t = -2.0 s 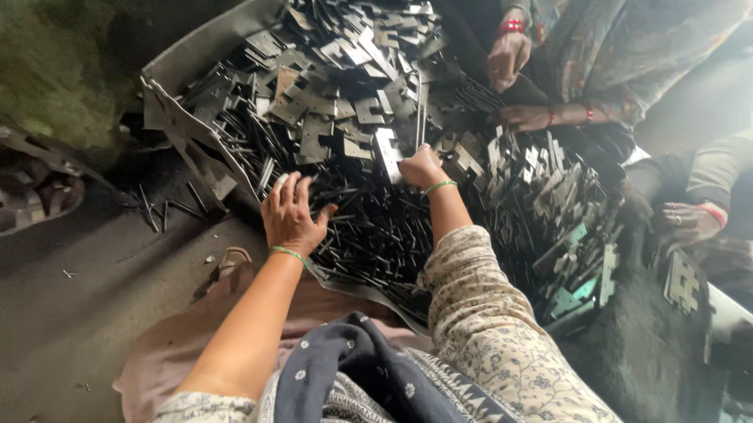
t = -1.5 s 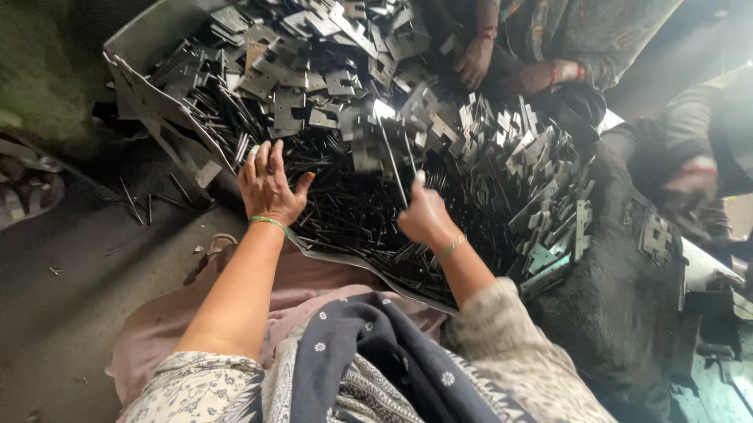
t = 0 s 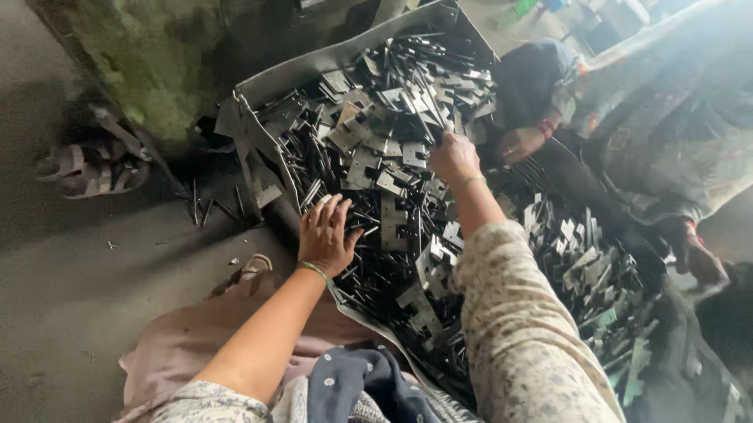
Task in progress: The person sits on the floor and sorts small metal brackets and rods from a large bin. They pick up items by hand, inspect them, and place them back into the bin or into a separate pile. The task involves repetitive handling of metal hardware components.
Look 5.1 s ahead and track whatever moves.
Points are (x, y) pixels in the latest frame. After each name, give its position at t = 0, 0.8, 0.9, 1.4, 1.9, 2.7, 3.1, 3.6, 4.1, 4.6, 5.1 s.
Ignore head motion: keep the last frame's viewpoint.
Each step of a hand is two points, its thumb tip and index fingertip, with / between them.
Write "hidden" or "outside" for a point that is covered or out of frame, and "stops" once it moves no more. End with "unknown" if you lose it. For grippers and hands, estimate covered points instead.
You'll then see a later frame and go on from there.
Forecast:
U-shaped metal rod tool: (428, 108) (436, 193) (422, 207) (473, 185) (454, 134) (474, 143) (439, 127) (453, 207) (437, 289) (406, 179) (384, 181)
left hand: (361, 230)/(348, 199) (375, 235)/(354, 188) (376, 245)/(360, 195) (379, 283)/(381, 220) (387, 277)/(381, 214) (392, 276)/(384, 204) (393, 271)/(382, 203) (393, 273)/(380, 204) (382, 280)/(389, 228) (386, 267)/(396, 230) (390, 258)/(387, 224)
right hand: (432, 150)/(443, 141) (458, 245)/(463, 196) (451, 281)/(454, 228) (464, 245)/(468, 237) (443, 178)/(462, 162) (466, 188)/(473, 188) (435, 170)/(450, 160) (473, 277)/(480, 240) (447, 365)/(474, 315) (422, 246)/(441, 205) (487, 303)/(499, 265)

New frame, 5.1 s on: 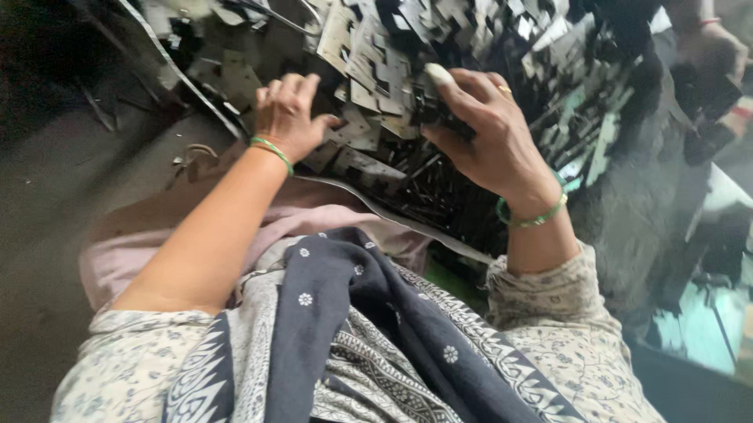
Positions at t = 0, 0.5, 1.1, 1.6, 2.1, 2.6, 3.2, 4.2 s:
notched metal hinge plate: hidden hidden (554, 138) (550, 142) (480, 192) (497, 190) (402, 192) (656, 212)
notched metal hinge plate: hidden hidden hidden (357, 84) (415, 148) (372, 144) (383, 163) (650, 211)
left hand: (332, 122)/(314, 79) (234, 32)/(249, 25) (260, 14)/(231, 2) (352, 83)/(362, 50) (401, 158)/(423, 133) (393, 153)/(408, 135) (417, 164)/(419, 183) (303, 82)/(298, 74)
right hand: (436, 134)/(439, 80) (520, 182)/(553, 168) (503, 146)/(559, 129) (532, 152)/(560, 124) (488, 205)/(506, 180) (504, 216)/(506, 188) (407, 222)/(405, 185) (550, 142)/(587, 141)

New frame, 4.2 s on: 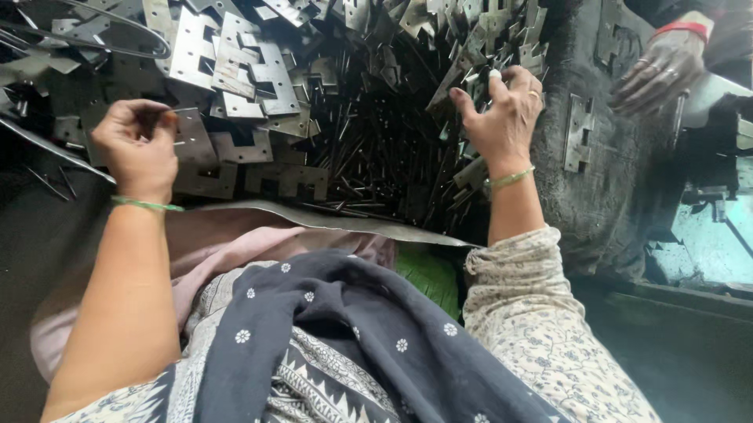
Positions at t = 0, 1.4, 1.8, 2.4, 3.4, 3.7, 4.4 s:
notched metal hinge plate: (485, 85) (401, 115) (396, 129) (301, 161) (576, 126) (576, 149) (576, 149)
notched metal hinge plate: (286, 181) (317, 163) (198, 118) (291, 200) (573, 125) (571, 148) (571, 148)
notched metal hinge plate: hidden hidden hidden hidden hidden (142, 73) (317, 144)
notched metal hinge plate: hidden hidden hidden hidden (420, 166) (409, 172) (386, 179)
left hand: (176, 113)/(164, 108) (325, 156)/(327, 156) (240, 120)/(240, 115) (278, 152)/(315, 144) (166, 133)/(173, 115) (137, 84)/(102, 62) (327, 138)/(322, 129)
right hand: (457, 94)/(494, 80) (389, 120)/(405, 107) (432, 115)/(432, 110) (334, 180)/(327, 141) (559, 132)/(578, 109) (412, 181)/(412, 137) (397, 186)/(390, 169)

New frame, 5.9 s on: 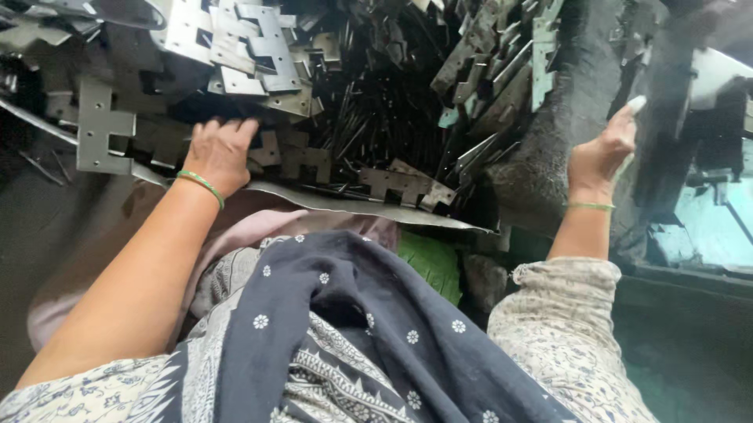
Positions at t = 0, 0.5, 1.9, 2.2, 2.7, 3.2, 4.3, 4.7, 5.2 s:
notched metal hinge plate: (629, 82) (605, 145) hidden hidden hidden hidden hidden hidden hidden
notched metal hinge plate: (633, 85) (611, 147) hidden hidden hidden hidden hidden hidden hidden
notched metal hinge plate: hidden (239, 98) (353, 144) (465, 116) (587, 117) hidden hidden hidden hidden
notched metal hinge plate: hidden (484, 76) (385, 146) (462, 126) (590, 120) hidden hidden hidden hidden
notched metal hinge plate: hidden hidden hidden hidden (337, 111) (309, 36) (314, 147) (602, 99) (581, 129)
notched metal hinge plate: hidden hidden hidden hidden hidden (489, 111) (341, 173) (609, 102) (587, 131)
notched metal hinge plate: hidden hidden hidden hidden hidden hidden hidden (231, 27) (326, 95)
left hand: (237, 162)/(250, 131) (261, 99)/(253, 81) (330, 107)/(369, 109) (384, 163)/(369, 112) (327, 117)/(327, 115) (327, 66)/(330, 25) (366, 130)/(385, 129) (267, 93)/(259, 77) (330, 109)/(332, 101)
right hand: (601, 135)/(634, 99) (472, 125)/(479, 88) (396, 174)/(398, 138) (482, 150)/(480, 120) (554, 106)/(583, 85) (539, 121)/(537, 103) (371, 190)/(352, 150) (595, 125)/(633, 83) (489, 109)/(535, 90)

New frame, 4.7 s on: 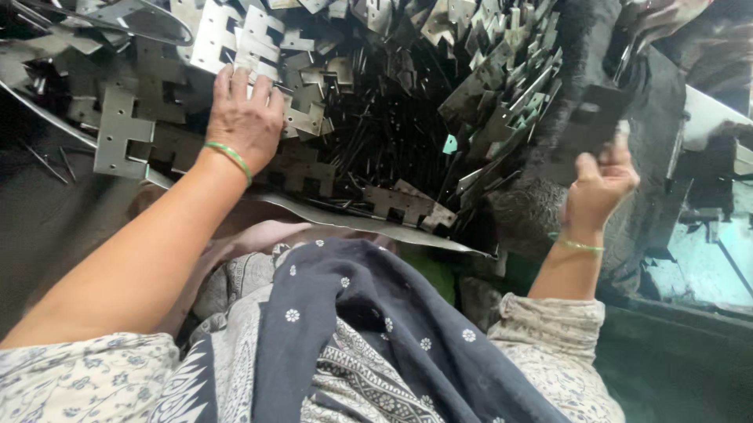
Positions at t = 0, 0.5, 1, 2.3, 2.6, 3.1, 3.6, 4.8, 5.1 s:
notched metal hinge plate: (586, 129) (568, 154) (568, 154) hidden hidden hidden hidden hidden hidden
notched metal hinge plate: (592, 132) (573, 156) (573, 156) hidden hidden hidden hidden hidden hidden
notched metal hinge plate: (256, 49) (348, 114) (295, 57) (410, 159) (618, 135) (560, 168) hidden hidden hidden
notched metal hinge plate: hidden (514, 127) (493, 154) (404, 167) (615, 137) (565, 170) hidden hidden hidden
notched metal hinge plate: hidden hidden hidden hidden (281, 79) (328, 110) (342, 162) (609, 141) (584, 155)
notched metal hinge plate: (398, 204) (398, 204) (398, 204) (398, 204) (398, 204) (385, 211) (386, 204) (610, 144) (588, 157)
left hand: (277, 108)/(271, 93) (340, 126)/(340, 119) (208, 6)/(258, 23) (400, 159)/(387, 127) (285, 117)/(279, 96) (321, 97)/(329, 92) (355, 158)/(367, 133) (314, 155)/(320, 117) (310, 141)/(321, 125)
right hand: (581, 153)/(615, 116) (483, 134)/(526, 119) (531, 143)/(526, 141) (437, 178)/(426, 144) (596, 155)/(619, 134) (398, 214)/(377, 187) (408, 218)/(390, 196) (597, 170)/(625, 141) (550, 168)/(564, 147)

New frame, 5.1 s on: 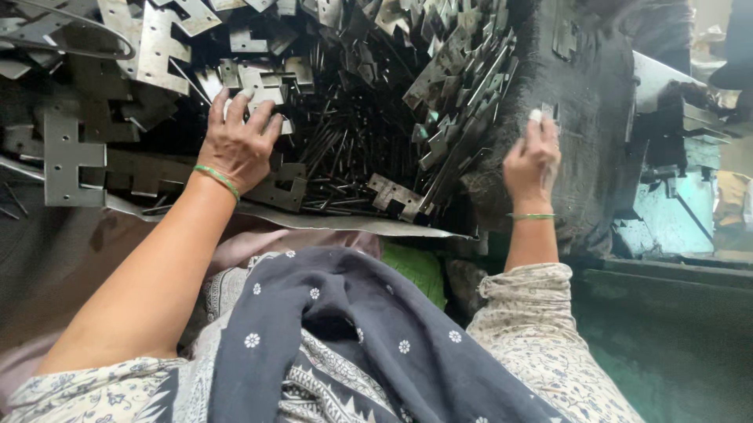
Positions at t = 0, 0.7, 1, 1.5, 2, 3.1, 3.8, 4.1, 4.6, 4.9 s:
notched metal hinge plate: (545, 123) (519, 149) (519, 149) (519, 149) hidden hidden hidden hidden hidden hidden
notched metal hinge plate: (549, 126) (524, 151) (524, 151) (524, 151) hidden hidden hidden hidden hidden hidden
notched metal hinge plate: (253, 88) (227, 88) (351, 189) (346, 197) (308, 153) (520, 128) hidden hidden hidden hidden
notched metal hinge plate: hidden (445, 141) (496, 114) (442, 134) (380, 142) (526, 130) hidden hidden hidden hidden
notched metal hinge plate: hidden hidden hidden hidden hidden hidden (180, 143) (68, 117) (151, 169) (298, 185)
notched metal hinge plate: hidden hidden hidden hidden hidden (379, 191) (416, 132) (328, 146) (318, 142) (322, 172)
left hand: (264, 138)/(274, 120) (278, 133)/(267, 69) (344, 191)/(352, 184) (340, 213)/(351, 207) (321, 153)/(326, 126) (264, 195)/(223, 157) (187, 145)/(163, 113) (67, 100)/(64, 101) (117, 131)/(149, 116) (257, 136)/(313, 145)
right hand: (518, 140)/(530, 117) (501, 144)/(488, 144) (494, 146)/(504, 114) (446, 158)/(448, 123) (387, 170)/(396, 114) (407, 183)/(396, 159) (418, 122)/(417, 111) (340, 152)/(321, 126) (340, 151)/(326, 131) (325, 195)/(322, 162)

